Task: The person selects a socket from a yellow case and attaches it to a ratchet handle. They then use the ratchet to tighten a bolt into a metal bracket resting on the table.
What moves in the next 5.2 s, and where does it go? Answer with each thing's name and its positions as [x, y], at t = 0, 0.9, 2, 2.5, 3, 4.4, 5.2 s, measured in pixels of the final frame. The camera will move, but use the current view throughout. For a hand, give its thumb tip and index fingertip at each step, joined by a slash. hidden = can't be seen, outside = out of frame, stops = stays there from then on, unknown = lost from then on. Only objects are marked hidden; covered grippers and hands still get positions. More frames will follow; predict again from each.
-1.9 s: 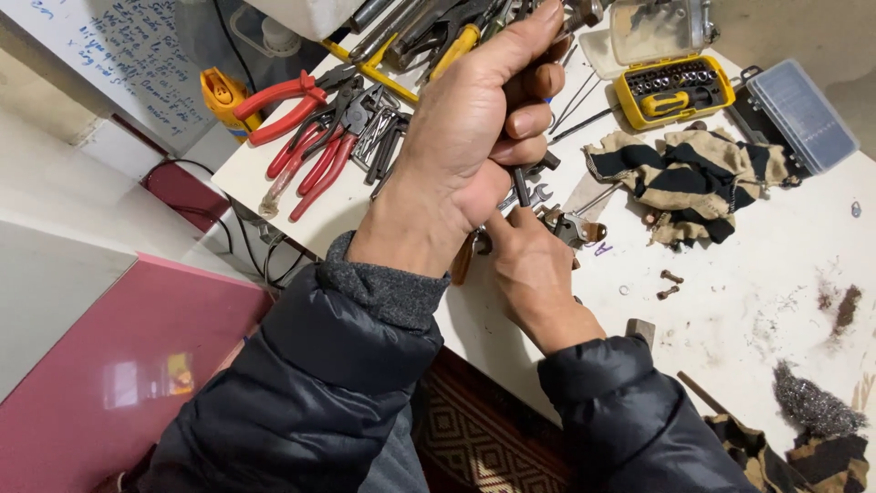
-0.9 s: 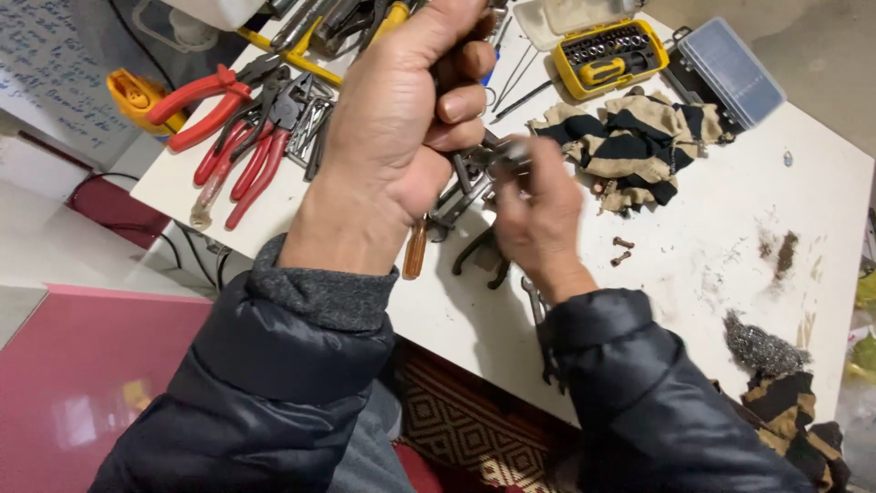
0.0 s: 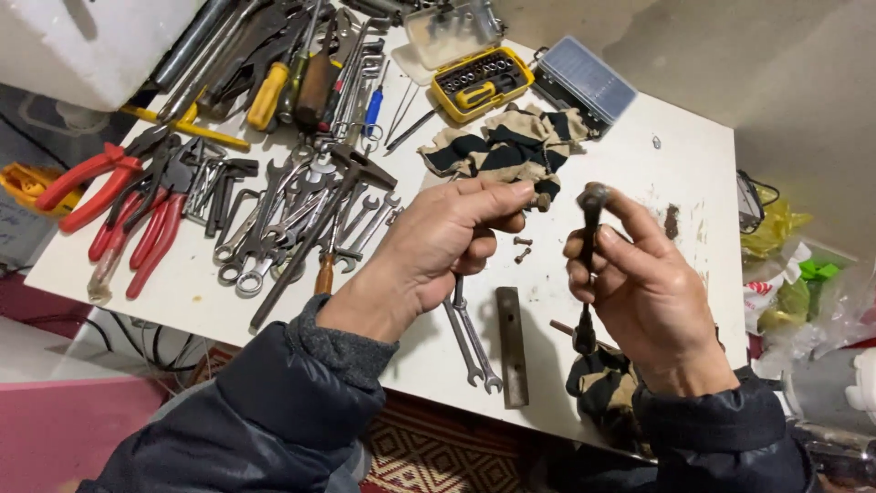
double-ended swivel socket wrench: [589, 267] [628, 291] [614, 283] [647, 289] [656, 288] [619, 320] [627, 321]
small bolt with nut: [539, 201] [586, 242] [606, 252] [593, 248] [586, 352] [587, 291] [594, 298]
thin dark cross-shaped key tool: [458, 285] [501, 302] [544, 230] [503, 299] hidden hidden hidden
left hand: [529, 191]/[538, 188] [581, 231]/[577, 242] [606, 240]/[589, 245] [596, 246]/[588, 240] [619, 335]/[606, 342] [600, 263]/[588, 284] [612, 278]/[590, 297]
right hand: [601, 232]/[588, 185] [624, 258]/[590, 251] [639, 260]/[594, 250] [674, 247]/[678, 212] [698, 241]/[712, 214] [623, 327]/[595, 307] [624, 317]/[610, 317]

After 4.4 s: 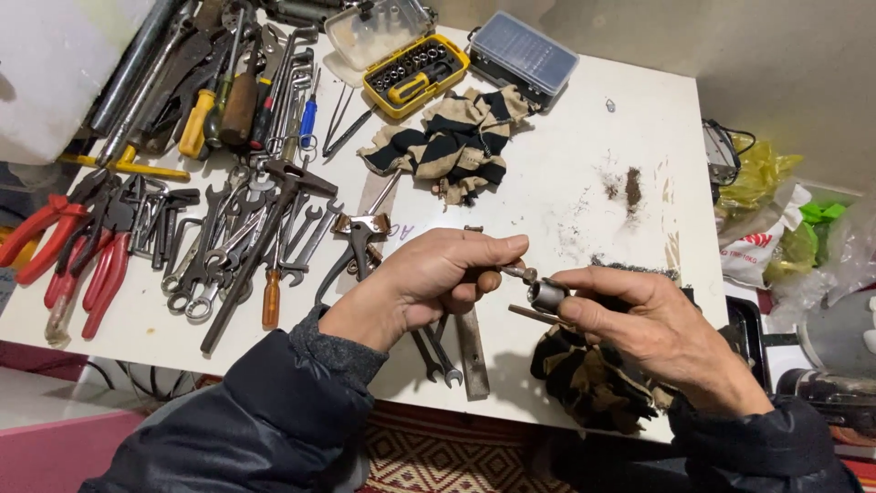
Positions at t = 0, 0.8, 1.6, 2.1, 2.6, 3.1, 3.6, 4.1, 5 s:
double-ended swivel socket wrench: [564, 297] [573, 297] [587, 287] [591, 290] [581, 278] [573, 283] [548, 305] [622, 274] [511, 263]
small bolt with nut: [520, 273] [524, 280] [532, 254] [535, 256] [540, 263] [541, 263] hidden hidden hidden
left hand: [527, 242]/[523, 265] [539, 256]/[521, 279] [530, 234]/[527, 250] [534, 235]/[529, 253] [539, 244]/[533, 261] [546, 247]/[545, 267] [517, 216]/[519, 237] [540, 254]/[530, 272] [461, 179]/[465, 198]
right hand: [566, 305]/[542, 287] [567, 294]/[557, 296] [602, 249]/[580, 263] [606, 247]/[569, 257] [580, 273]/[572, 250] [580, 274]/[561, 254] [545, 309]/[584, 237] [754, 249]/[698, 249] [515, 341]/[535, 291]

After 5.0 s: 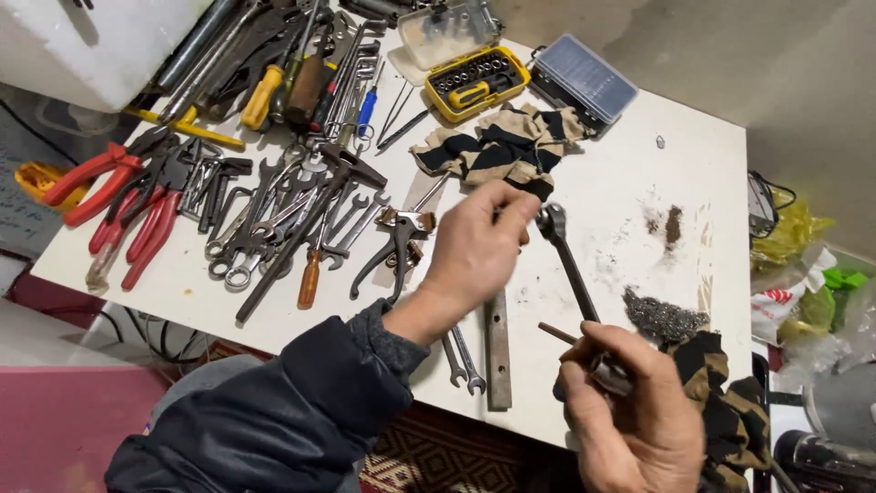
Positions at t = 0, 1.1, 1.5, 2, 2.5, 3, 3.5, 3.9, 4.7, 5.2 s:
double-ended swivel socket wrench: [578, 290] [559, 284] [651, 296] [620, 276] [564, 285] [675, 286] [691, 283] [701, 284] [626, 299] [661, 306]
small bolt with nut: hidden [524, 196] hidden hidden hidden hidden [601, 306] [596, 298] [586, 283] [586, 285]
thin dark cross-shaped key tool: hidden hidden hidden [512, 305] hidden hidden hidden hidden hidden [542, 267]
left hand: [532, 199]/[531, 218] [516, 182]/[515, 218] [569, 264]/[555, 280] [583, 226]/[581, 249] [531, 186]/[532, 209] [592, 286]/[575, 298] [607, 293]/[595, 310] [609, 296]/[600, 317] [581, 258]/[567, 291] [583, 261]/[574, 285]
right hand: [573, 368]/[600, 321] [537, 349]/[579, 283] [664, 290]/[687, 275] [647, 250]/[648, 281] [537, 364]/[575, 269] [699, 272]/[692, 253] [763, 237]/[735, 254] [776, 241]/[740, 252] [586, 297]/[585, 284] [593, 298]/[588, 278]

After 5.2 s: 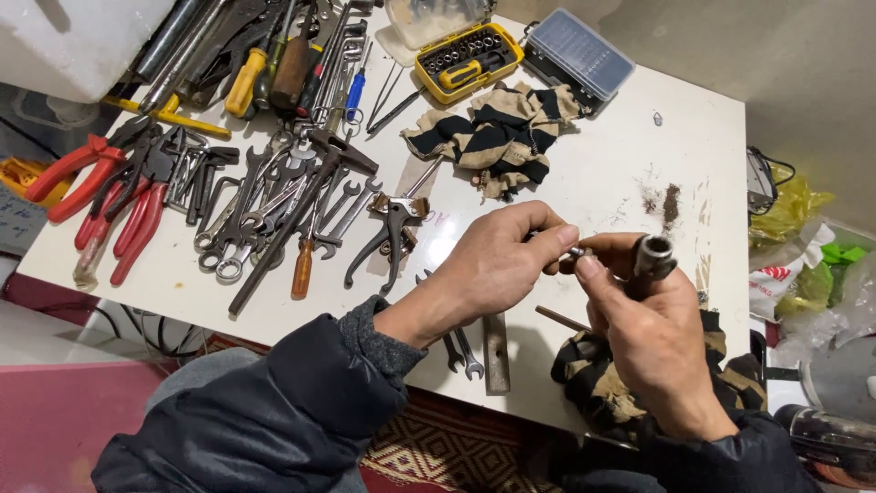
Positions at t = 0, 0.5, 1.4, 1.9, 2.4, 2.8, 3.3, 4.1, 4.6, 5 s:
double-ended swivel socket wrench: [649, 271] [642, 266] [657, 268] [663, 266] [654, 264] [674, 254] [642, 259] [613, 261] [603, 267] [584, 275]
small bolt with nut: [574, 253] [574, 255] [583, 249] [587, 246] [583, 246] [594, 239] [572, 258] [548, 265] [541, 269] [523, 277]
thin dark cross-shaped key tool: [530, 237] [531, 238] [531, 236] [530, 235] [530, 232] hidden hidden [314, 248] [322, 249] [327, 250]
left hand: [570, 229]/[562, 254] [572, 231]/[566, 252] [570, 232]/[571, 243] [575, 232]/[574, 244] [573, 226]/[572, 240] [545, 198]/[552, 218] [464, 231]/[475, 240] [313, 216]/[319, 217] [334, 237]/[347, 240] [314, 247]/[333, 253]
right hand: [581, 266]/[576, 247] [586, 259]/[574, 264] [591, 263]/[584, 244] [592, 261]/[591, 236] [584, 256]/[581, 242] [601, 247]/[598, 237] [576, 266]/[575, 249] [557, 269]/[552, 254] [547, 273]/[544, 258] [527, 282]/[525, 265]

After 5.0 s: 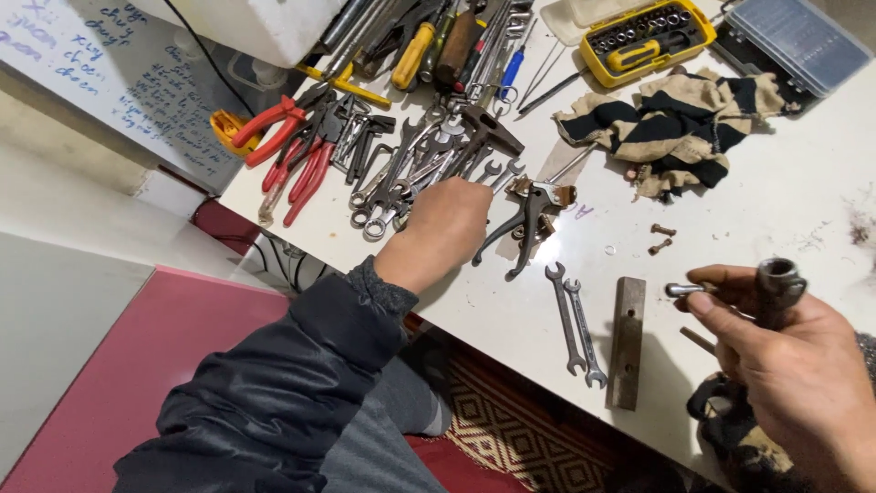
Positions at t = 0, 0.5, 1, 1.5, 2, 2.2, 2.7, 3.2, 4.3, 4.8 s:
double-ended swivel socket wrench: [773, 301] [717, 314] [772, 296] [582, 336] [570, 339] [586, 268] stops
small bolt with nut: [686, 289] [640, 308] [626, 264] [633, 226] [657, 234] [683, 257] [671, 316] [654, 330] [648, 312] [651, 318]
long rusty metal file: [698, 341] [698, 341] [698, 341] [698, 341] [698, 341] [698, 341] [715, 337] [710, 323] [687, 334] outside
black and tan striped rag: [732, 431] [732, 431] [732, 431] [732, 431] [732, 431] [732, 431] [732, 431] [732, 431] [732, 431] [804, 404]
left hand: [451, 219]/[467, 228] [630, 266]/[632, 287] [621, 262]/[630, 266] [629, 233]/[640, 214] [656, 232]/[664, 218] [680, 255]/[688, 242] [677, 315]/[661, 304] [659, 332]/[642, 318] [646, 320]/[648, 312] [642, 327]/[647, 319]
right hand: [690, 295]/[690, 276] [654, 325]/[640, 291] [724, 288]/[692, 290] [585, 333]/[584, 322] [603, 338]/[580, 314] [726, 351]/[721, 343] [759, 342]/[749, 342] [751, 336]/[742, 343] [690, 362]/[692, 335] outside

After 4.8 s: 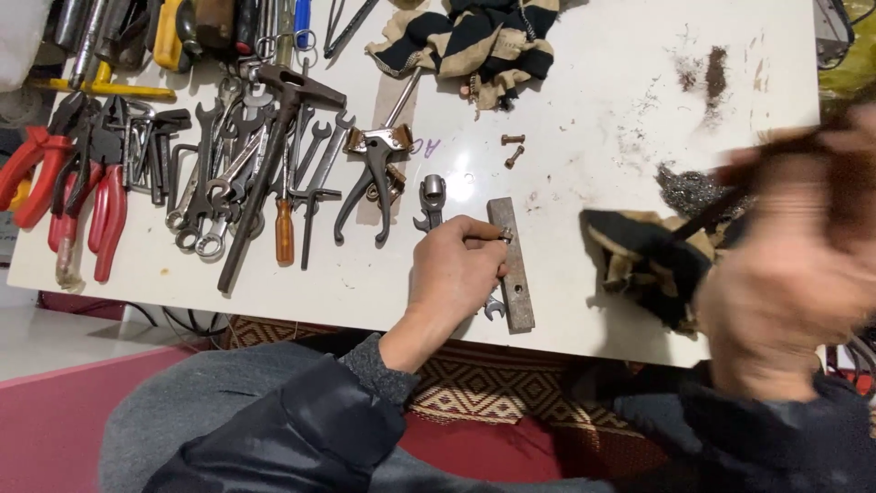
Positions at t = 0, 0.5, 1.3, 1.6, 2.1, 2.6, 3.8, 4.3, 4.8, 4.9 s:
long rusty metal file: [712, 212] [633, 270] [513, 261] [514, 259] [511, 261] [507, 251] [507, 255] [504, 252] [510, 259] [513, 246]
right hand: [790, 156]/[802, 128] [630, 244]/[631, 209] [529, 286]/[524, 253] [533, 289]/[528, 254] [532, 288]/[526, 261] [528, 280]/[523, 253] [530, 284]/[523, 255] [528, 278]/[521, 250] [535, 286]/[528, 259] [538, 271]/[533, 243]

